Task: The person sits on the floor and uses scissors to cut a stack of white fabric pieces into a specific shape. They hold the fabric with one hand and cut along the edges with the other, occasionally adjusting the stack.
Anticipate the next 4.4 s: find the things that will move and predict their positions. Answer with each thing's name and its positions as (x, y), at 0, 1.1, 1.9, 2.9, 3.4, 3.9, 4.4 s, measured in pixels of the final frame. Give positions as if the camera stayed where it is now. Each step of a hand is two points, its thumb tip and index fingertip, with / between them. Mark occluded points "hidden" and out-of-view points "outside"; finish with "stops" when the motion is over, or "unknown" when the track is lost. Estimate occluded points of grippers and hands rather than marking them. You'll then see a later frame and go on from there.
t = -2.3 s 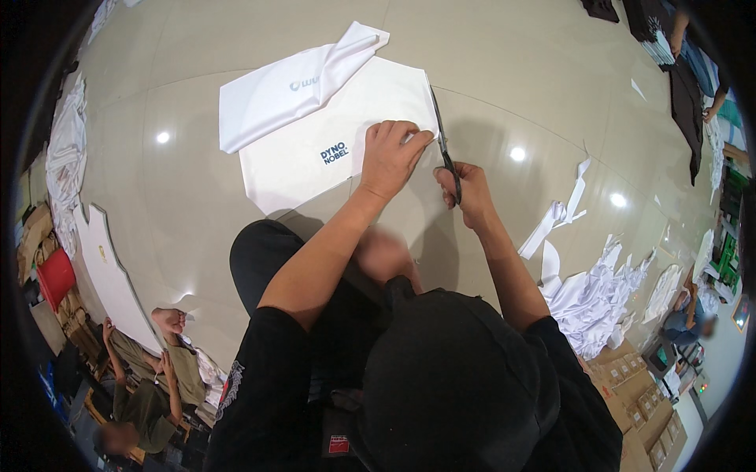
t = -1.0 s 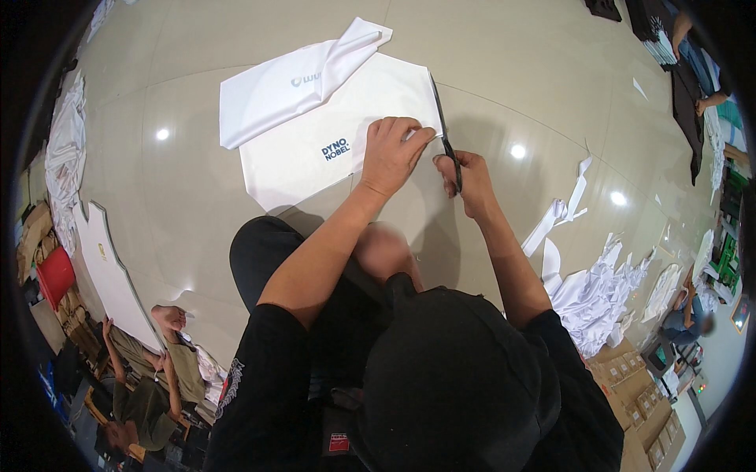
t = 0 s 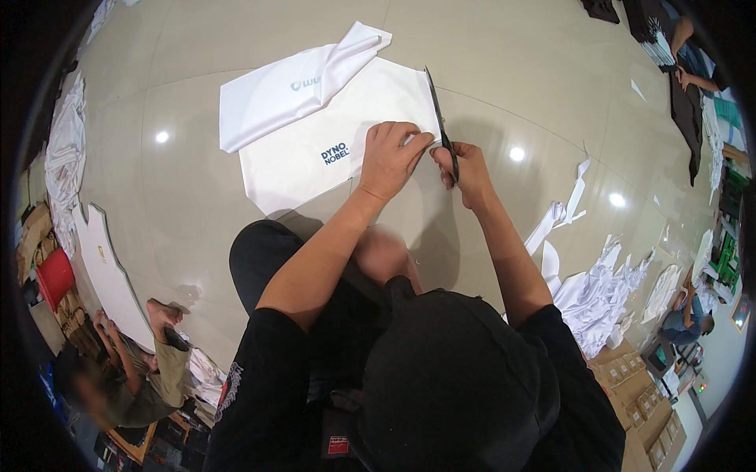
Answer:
black scissors: (443, 130) (443, 129) (541, 197) (467, 197) (457, 177) (451, 178) (451, 180)
stack of white fabric pieces with logos: (330, 122) (330, 122) (329, 121) (373, 96) stops
left hand: (425, 147)/(430, 137) (423, 148)/(430, 137) (381, 147)/(400, 117) (424, 162)/(427, 150) (426, 171)/(429, 161) stops
right hand: (432, 152)/(440, 162) (432, 150)/(438, 160) (526, 208)/(526, 223) (458, 216)/(461, 227) (446, 200)/(449, 210) (441, 202)/(442, 209) (440, 204)/(442, 212)

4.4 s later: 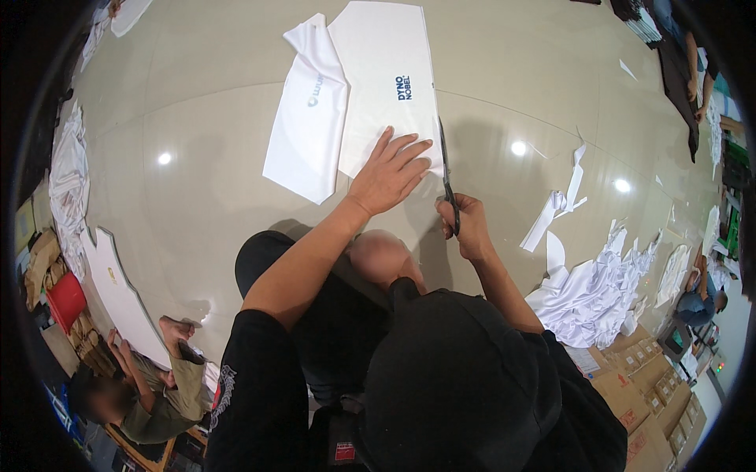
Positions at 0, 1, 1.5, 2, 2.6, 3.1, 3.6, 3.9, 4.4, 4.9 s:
black scissors: (446, 178) (447, 178) (447, 176) (448, 136) (442, 109) (443, 112) (442, 114) (443, 116) (441, 106) (441, 109)
right hand: (437, 203)/(441, 211) (439, 204)/(444, 213) (437, 200)/(440, 208) (441, 160)/(443, 169) (433, 127)/(440, 141) (432, 130)/(439, 144) (433, 134)/(440, 146) (432, 135)/(440, 148) (431, 121)/(437, 138) (430, 124)/(435, 139)

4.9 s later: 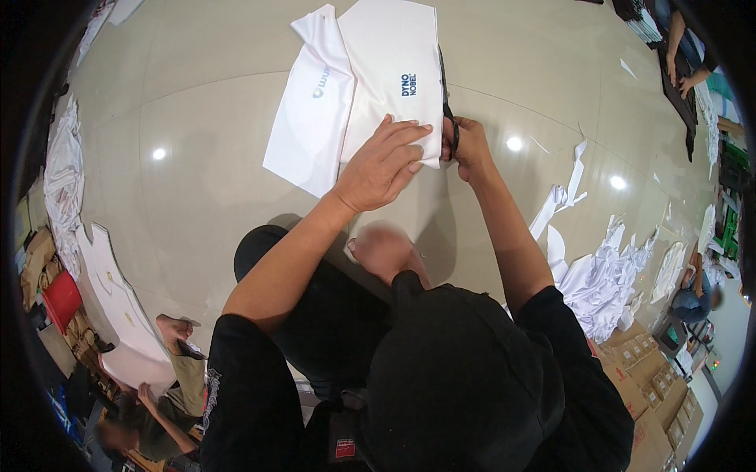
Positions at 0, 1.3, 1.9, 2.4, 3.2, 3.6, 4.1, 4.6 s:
black scissors: (445, 101) (444, 103) (445, 106) (448, 106) (461, 168) (460, 152) stops
stack of white fabric pieces with logos: (366, 99) (366, 101) (366, 101) (367, 103) (381, 112) (393, 120) (398, 122) (398, 123)
left hand: (418, 166)/(419, 155) (413, 162)/(408, 159) (412, 166)/(415, 156) (410, 162)/(411, 154) (429, 156)/(430, 143) (437, 157)/(435, 147) (440, 163)/(437, 154) (441, 166)/(439, 156)
right hand: (434, 117)/(438, 132) (433, 120)/(435, 132) (431, 121)/(435, 136) (437, 123)/(439, 138) (454, 191)/(457, 201) (447, 176)/(447, 184) (445, 165)/(447, 174) (446, 166)/(447, 173)

